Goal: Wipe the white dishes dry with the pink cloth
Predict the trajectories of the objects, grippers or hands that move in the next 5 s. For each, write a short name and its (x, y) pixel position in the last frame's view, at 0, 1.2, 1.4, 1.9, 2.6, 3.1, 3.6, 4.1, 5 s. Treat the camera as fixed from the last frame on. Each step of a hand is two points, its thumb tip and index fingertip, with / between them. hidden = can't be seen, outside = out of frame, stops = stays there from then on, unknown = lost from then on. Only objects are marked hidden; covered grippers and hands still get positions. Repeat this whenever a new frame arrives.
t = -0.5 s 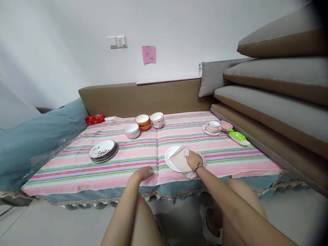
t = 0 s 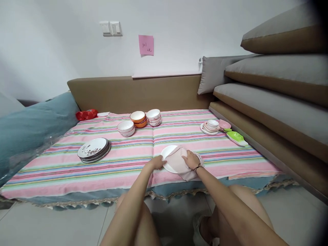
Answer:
left hand: (165, 162)/(163, 161) (161, 159)/(159, 154) (163, 156)/(165, 153) (174, 172)/(176, 172) (169, 170)/(171, 170) (168, 163)/(169, 158) (158, 157)/(158, 158) (158, 164)/(159, 163) (160, 156)/(163, 161)
right hand: (183, 156)/(186, 153) (179, 152)/(178, 149) (178, 152)/(176, 148) (182, 152)/(178, 151) (187, 147)/(187, 147) (172, 160)/(170, 158) (172, 170)/(168, 157) (165, 167)/(163, 158) (165, 168)/(160, 161)

